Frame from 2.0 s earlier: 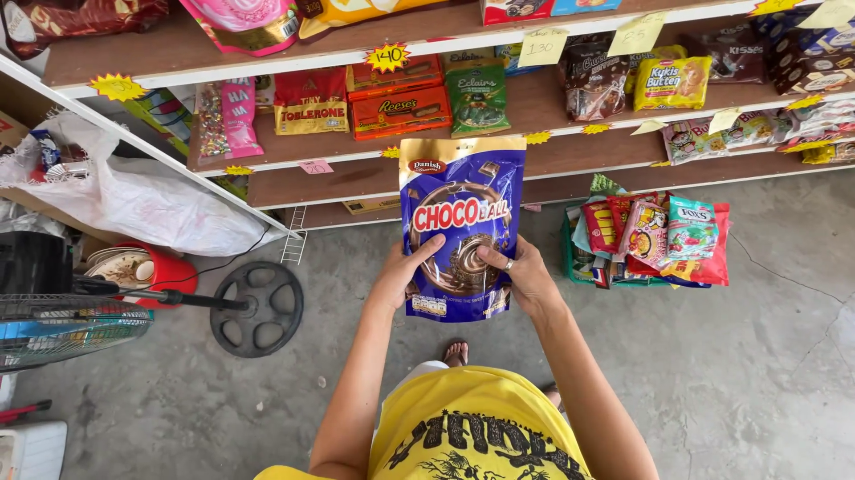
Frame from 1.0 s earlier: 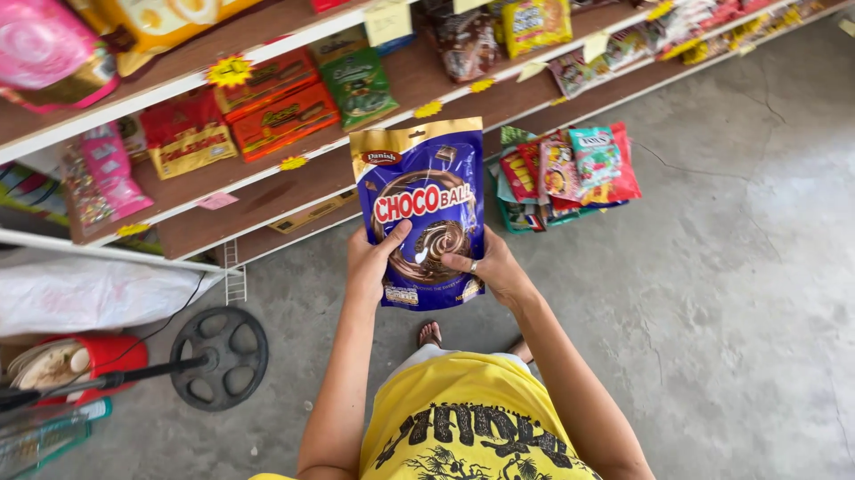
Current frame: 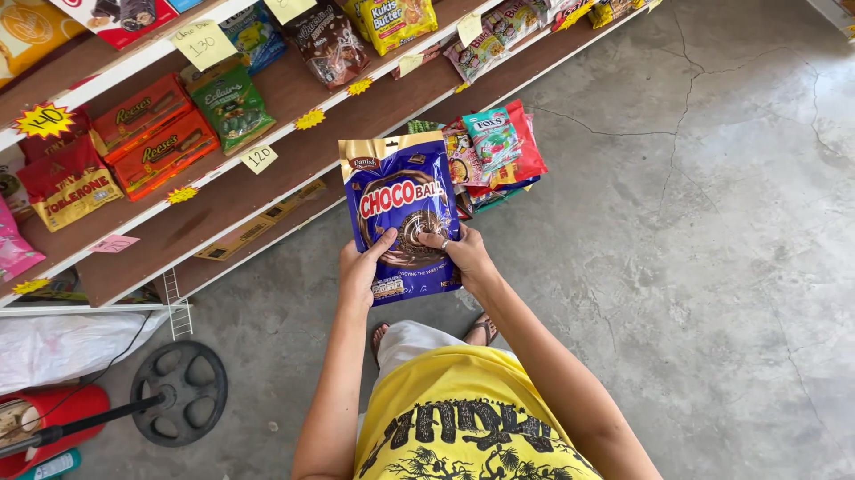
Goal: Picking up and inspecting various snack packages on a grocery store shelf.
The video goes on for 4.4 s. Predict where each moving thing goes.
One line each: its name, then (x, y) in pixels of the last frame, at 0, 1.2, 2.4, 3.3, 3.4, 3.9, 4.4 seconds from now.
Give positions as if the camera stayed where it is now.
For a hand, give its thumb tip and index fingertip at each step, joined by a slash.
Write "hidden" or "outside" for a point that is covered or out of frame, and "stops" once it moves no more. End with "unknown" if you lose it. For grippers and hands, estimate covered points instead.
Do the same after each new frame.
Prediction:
blue Choco Ball pouch: (403, 220) (486, 170) (419, 119) (480, 128) (488, 129) (499, 148) (472, 144)
left hand: (394, 231)/(392, 230) (464, 179)/(460, 182) (398, 133)/(395, 140) (453, 140)/(442, 145) (458, 142)/(448, 146) (471, 162)/(459, 171) (470, 187)/(456, 190)
right hand: (423, 236)/(430, 227) (508, 183)/(500, 189) (441, 136)/(445, 139) (504, 135)/(497, 140) (509, 132)/(500, 137) (517, 149)/(511, 148) (492, 150)/(486, 154)

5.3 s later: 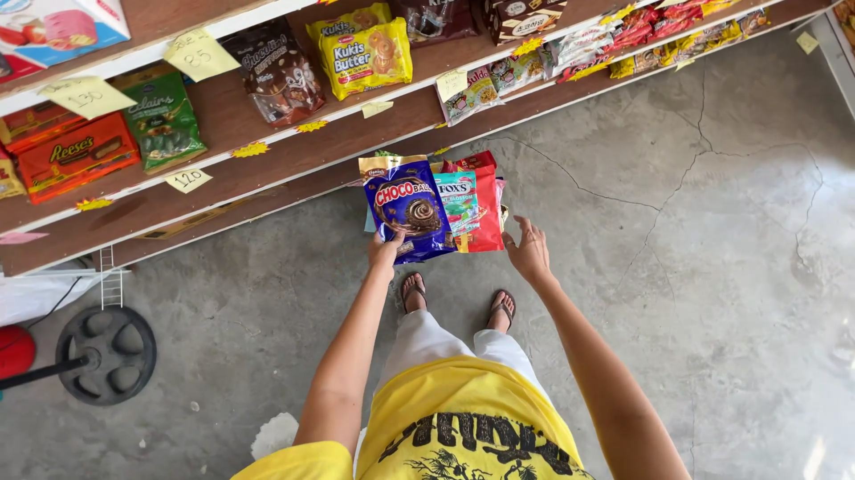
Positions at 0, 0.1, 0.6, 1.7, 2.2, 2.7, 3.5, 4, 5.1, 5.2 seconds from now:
blue Choco Ball pouch: (406, 209) (417, 201) (446, 181) (451, 188) (455, 195) (439, 192) stops
left hand: (407, 228)/(395, 223) (415, 218)/(398, 211) (440, 207)/(434, 204) (425, 209)/(416, 207) (428, 209)/(418, 217) (438, 264)/(421, 249) (430, 306)/(416, 294) (352, 333)/(351, 341) (128, 417)/(126, 364) (109, 421)/(112, 367)
right hand: (506, 233)/(517, 217) (509, 234)/(523, 212) (515, 247)/(528, 238) (529, 263)/(537, 256) (528, 256)/(536, 241) (555, 269)/(558, 251) (547, 266)/(541, 239) (437, 292)/(433, 268) (123, 394)/(122, 348) (105, 414)/(107, 368)

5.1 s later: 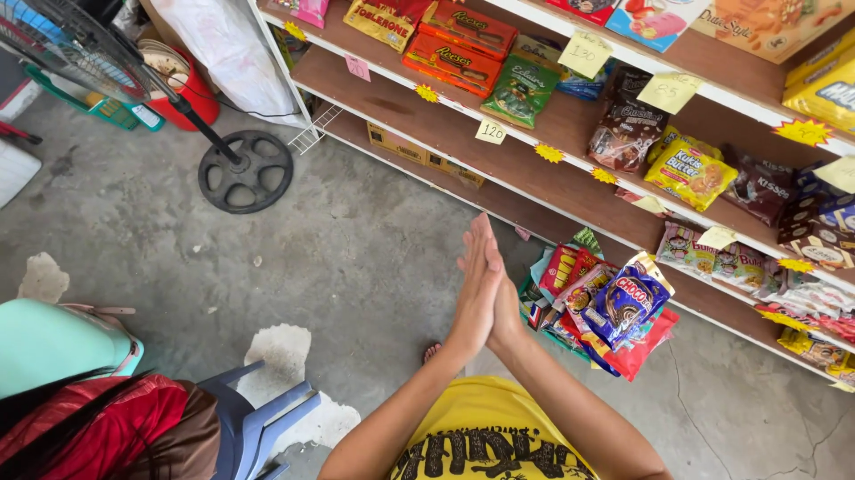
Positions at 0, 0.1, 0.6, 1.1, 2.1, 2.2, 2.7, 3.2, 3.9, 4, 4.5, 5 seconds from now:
left hand: (488, 261)/(485, 229) (472, 253)/(474, 222) (421, 226)/(434, 209) (386, 133)/(388, 120) (324, 46)/(305, 30) (318, 18)/outside outside outside outside outside outside outside
right hand: (491, 246)/(482, 217) (472, 246)/(463, 219) (422, 207)/(434, 186) (395, 130)/(401, 113) (393, 15)/outside (381, 4)/outside (366, 4)/outside (366, 7)/outside (370, 3)/outside (374, 1)/outside (400, 7)/outside (447, 38)/(460, 10)

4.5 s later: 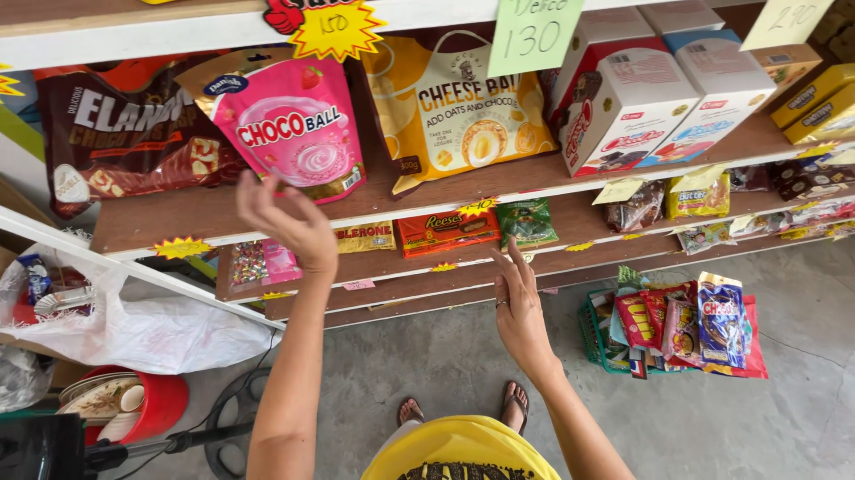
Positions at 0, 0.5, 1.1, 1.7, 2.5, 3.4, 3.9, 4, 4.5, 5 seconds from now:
left hand: (289, 189)/(270, 174) (440, 147)/(376, 140) (431, 145)/(405, 137) (431, 146)/(404, 138) (414, 129)/(396, 125) (431, 133)/(393, 129) (409, 124)/(392, 125) (406, 121)/(396, 122) (398, 111)/(400, 118) (392, 116)/(399, 115)
right hand: (499, 280)/(492, 251) (568, 285)/(566, 256) (571, 279)/(568, 250) (571, 278)/(565, 250) (579, 286)/(576, 256) stops

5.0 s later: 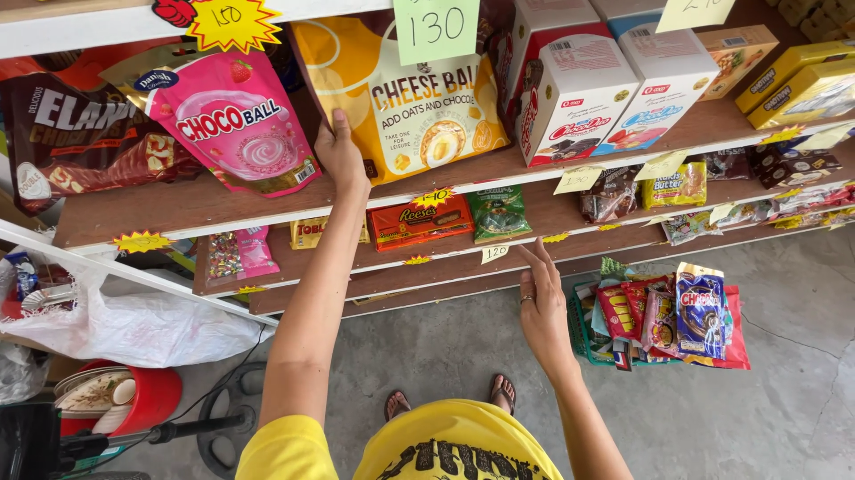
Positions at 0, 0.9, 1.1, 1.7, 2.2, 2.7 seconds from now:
yellow and maroon Cheese Ball bag: (406, 93) (391, 177) (388, 198) (416, 257) (414, 255) (415, 230)
left hand: (338, 109)/(349, 108) (312, 211)/(319, 200) (311, 233)/(317, 223) (320, 282)/(332, 272) (301, 272)/(315, 262) (294, 258)/(311, 246)
right hand: (525, 274)/(522, 247) (522, 237)/(529, 216) (495, 244)/(500, 226) (470, 309)/(477, 282) (477, 335)/(481, 305) (491, 307)/(497, 285)

